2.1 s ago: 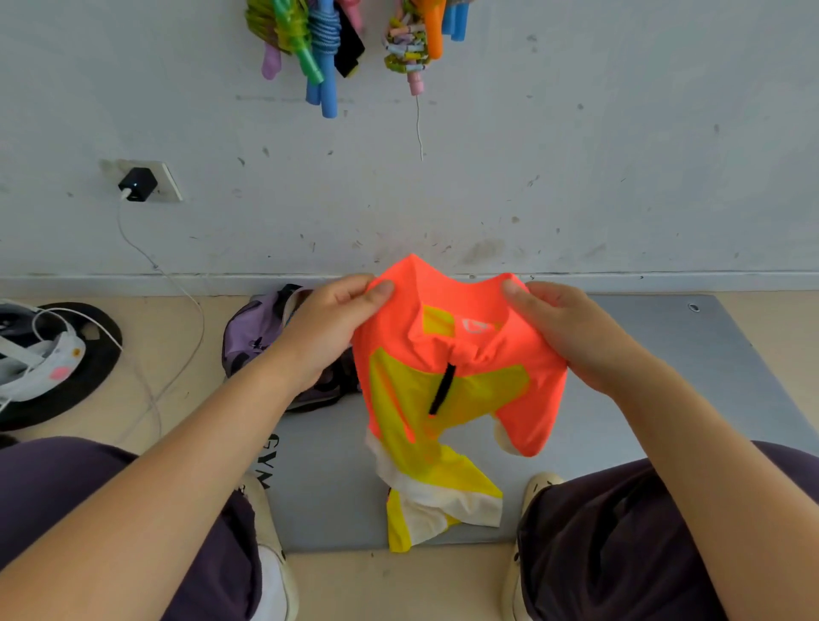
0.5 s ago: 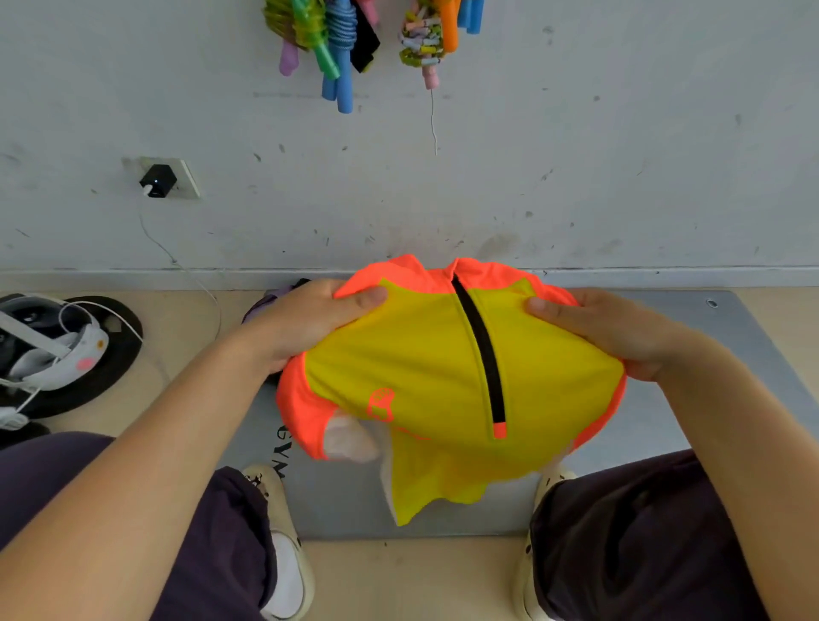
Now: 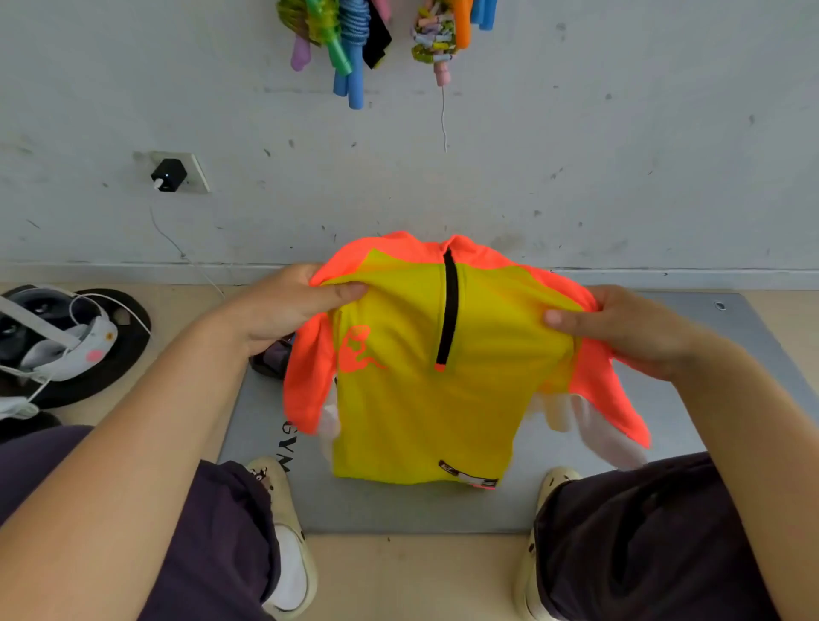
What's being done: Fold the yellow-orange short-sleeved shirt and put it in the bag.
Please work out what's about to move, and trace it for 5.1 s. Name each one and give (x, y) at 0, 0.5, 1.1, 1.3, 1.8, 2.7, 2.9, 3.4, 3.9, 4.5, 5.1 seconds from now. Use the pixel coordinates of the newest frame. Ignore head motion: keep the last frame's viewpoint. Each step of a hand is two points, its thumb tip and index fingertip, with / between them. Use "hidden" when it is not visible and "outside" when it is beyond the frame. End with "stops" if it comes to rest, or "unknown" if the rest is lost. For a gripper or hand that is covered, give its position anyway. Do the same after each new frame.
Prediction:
yellow-orange short-sleeved shirt: (442, 371) (434, 373) (445, 388) (436, 386) (423, 358) (421, 479) (420, 446) (418, 466) stops
left hand: (373, 299)/(377, 294) (363, 319)/(372, 295) (363, 339)/(368, 310) (356, 331)/(339, 327) (350, 343)/(351, 311) (381, 403)/(355, 402) (363, 370)/(347, 354) (344, 424)/(335, 431) (357, 421)/(360, 430) (344, 433)/(344, 450) (347, 426)/(345, 436)
right hand: (549, 326)/(524, 321) (541, 336)/(526, 331) (539, 373)/(523, 361) (538, 331)/(552, 332) (527, 327)/(512, 320) (478, 399)/(490, 394) (491, 354)/(502, 346) (496, 439)/(516, 439) (498, 433)/(511, 430) (501, 433)/(502, 452) (502, 419)/(509, 438)

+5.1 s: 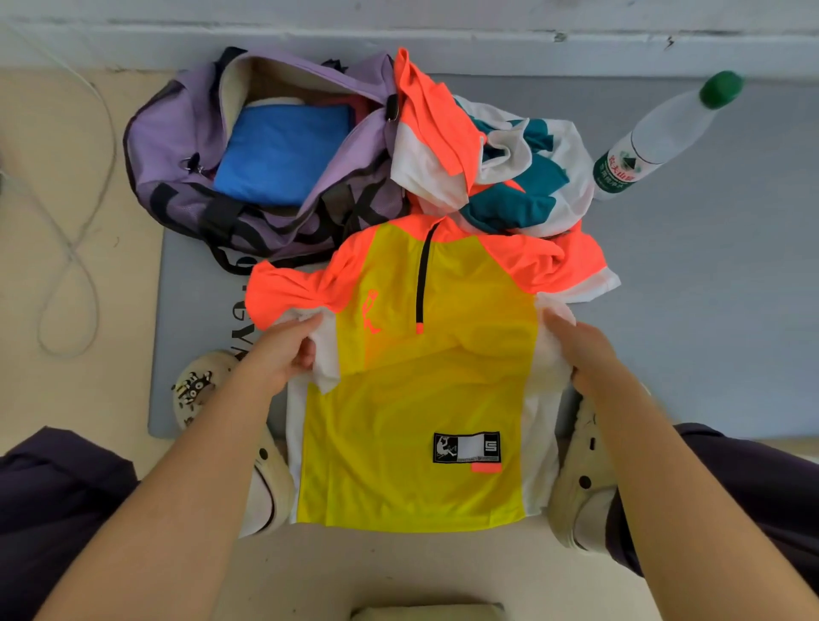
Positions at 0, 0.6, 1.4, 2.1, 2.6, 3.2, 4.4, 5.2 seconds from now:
yellow-orange short-sleeved shirt: (422, 369) (426, 374) (428, 362) (429, 359) (428, 353) (430, 372) (464, 257) (440, 340)
left hand: (320, 317)/(317, 333) (324, 336)/(311, 347) (230, 263)/(217, 244) (275, 305)/(275, 294) (274, 275)/(275, 274) (354, 302)/(350, 290) (282, 112)/(286, 106) (382, 398)/(366, 406)
right hand: (544, 308)/(549, 329) (561, 308)/(559, 326) (618, 273)/(632, 252) (582, 294)/(580, 297) (572, 279)/(575, 295) (516, 290)/(522, 278) (707, 119)/(692, 136) (510, 385)/(538, 407)

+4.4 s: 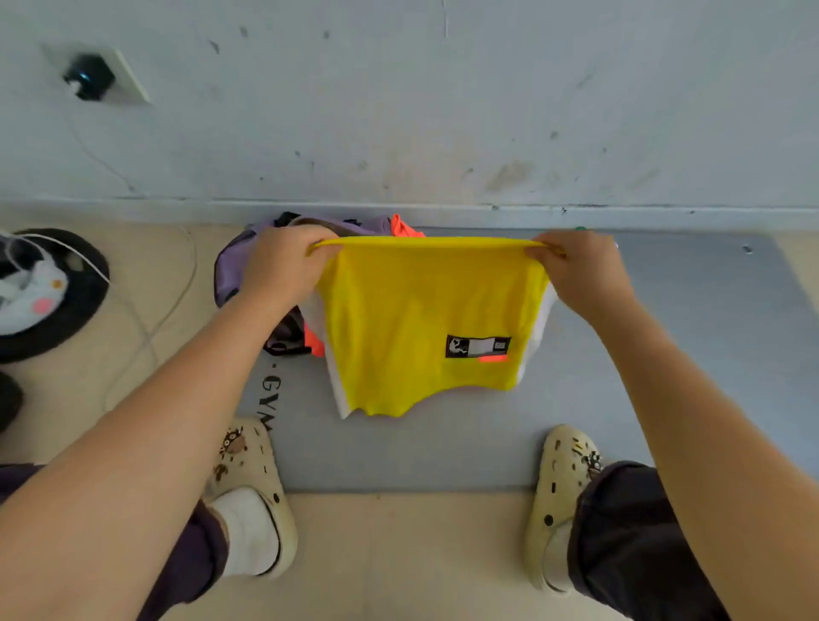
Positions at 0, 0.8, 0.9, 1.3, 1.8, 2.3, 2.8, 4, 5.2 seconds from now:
yellow-orange short-sleeved shirt: (429, 314) (423, 394) (424, 412) (419, 430) (416, 423) (417, 421) (420, 417) stops
left hand: (338, 243)/(338, 241) (378, 441)/(365, 451) (377, 476)/(352, 481) (366, 382)/(352, 359) (307, 363)/(303, 362) (371, 365)/(358, 366) (364, 374)/(348, 386) (426, 407)/(428, 385) (341, 475)/(322, 473)
right hand: (533, 246)/(534, 254) (477, 430)/(499, 444) (470, 458)/(495, 470) (460, 388)/(461, 373) (438, 380)/(452, 385) (482, 367)/(503, 370) (455, 386)/(472, 389) (471, 382)/(486, 378) (407, 451)/(408, 410)

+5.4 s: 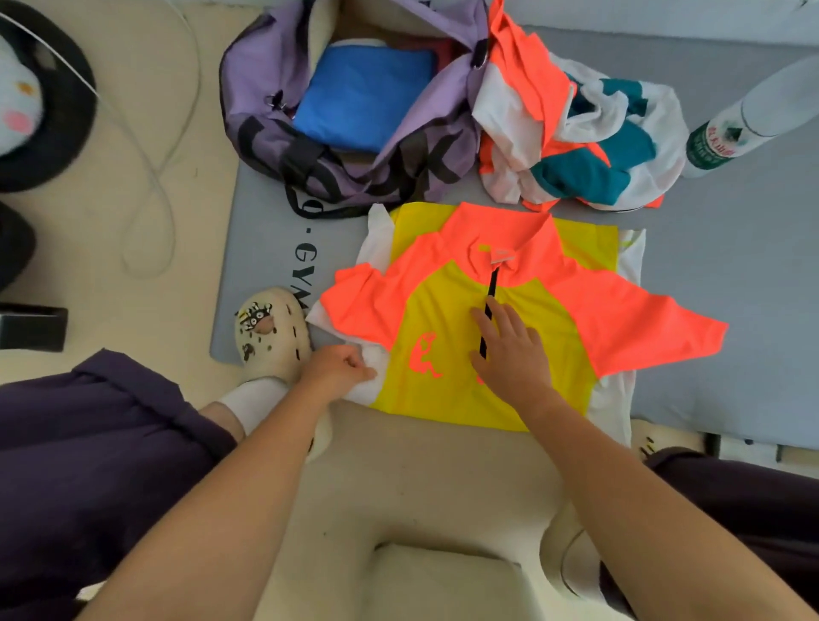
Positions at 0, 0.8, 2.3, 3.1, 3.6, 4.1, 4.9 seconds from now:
left hand: (373, 371)/(357, 376) (378, 236)/(367, 251) (530, 318)/(533, 276) (568, 338)/(560, 315) (567, 336)/(553, 315) (591, 312)/(581, 324) (559, 304)/(556, 303)
right hand: (475, 354)/(480, 312) (430, 324)/(456, 271) (675, 334)/(686, 329) (662, 329)/(676, 327) (676, 333)/(700, 337) (619, 328)/(618, 355) (614, 326)/(630, 328)

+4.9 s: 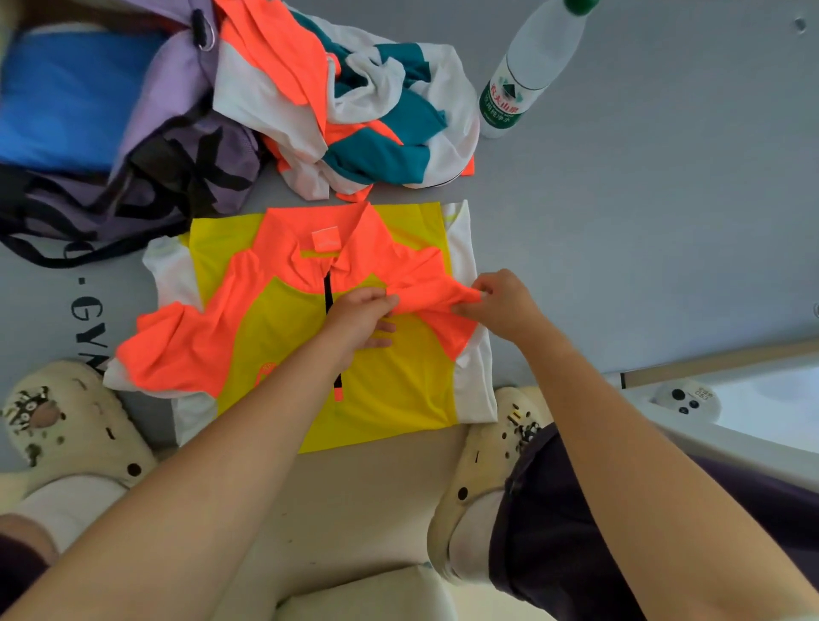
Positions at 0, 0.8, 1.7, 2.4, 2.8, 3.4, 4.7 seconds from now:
left hand: (397, 298)/(393, 298) (372, 334)/(364, 335) (358, 332)/(353, 342) (335, 330)/(320, 350) (181, 333)/(148, 310) (131, 339)/(96, 326) (200, 277)/(198, 278)
right hand: (455, 306)/(470, 305) (440, 278)/(430, 264) (447, 262)/(442, 255) (410, 319)/(433, 321) (282, 350)/(305, 327) (289, 337)/(309, 334) (314, 307)/(319, 305)

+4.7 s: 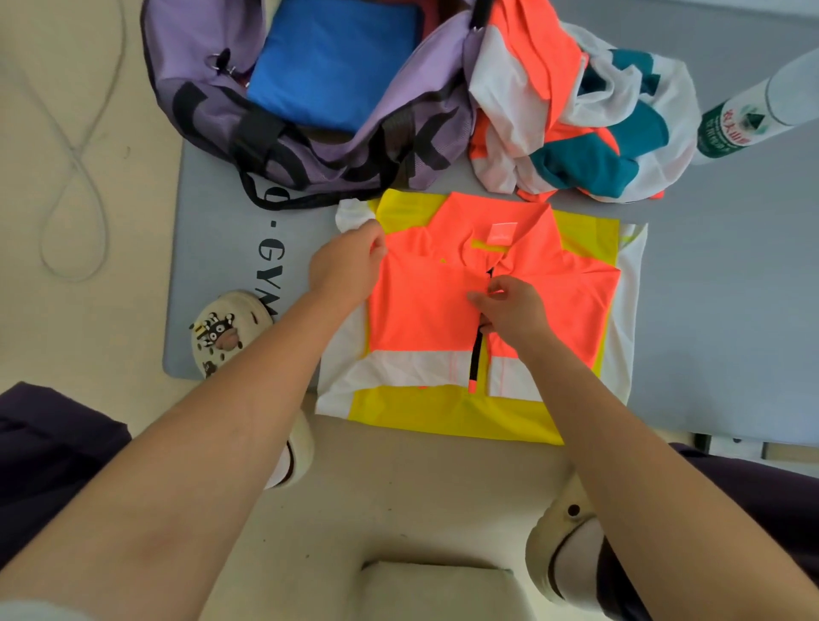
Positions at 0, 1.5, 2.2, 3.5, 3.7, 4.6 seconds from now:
yellow-orange short-sleeved shirt: (480, 320) (479, 320) (481, 319) (409, 324) (392, 320) (448, 312)
left hand: (380, 245)/(376, 245) (493, 344)/(467, 306) (585, 364)/(577, 375) (365, 323)/(359, 328) (345, 328)/(334, 333) (389, 325)/(363, 343)
right hand: (470, 297)/(476, 297) (600, 397)/(628, 422) (578, 379)/(567, 387) (372, 240)/(384, 246) (406, 248)/(416, 255) (504, 302)/(508, 311)

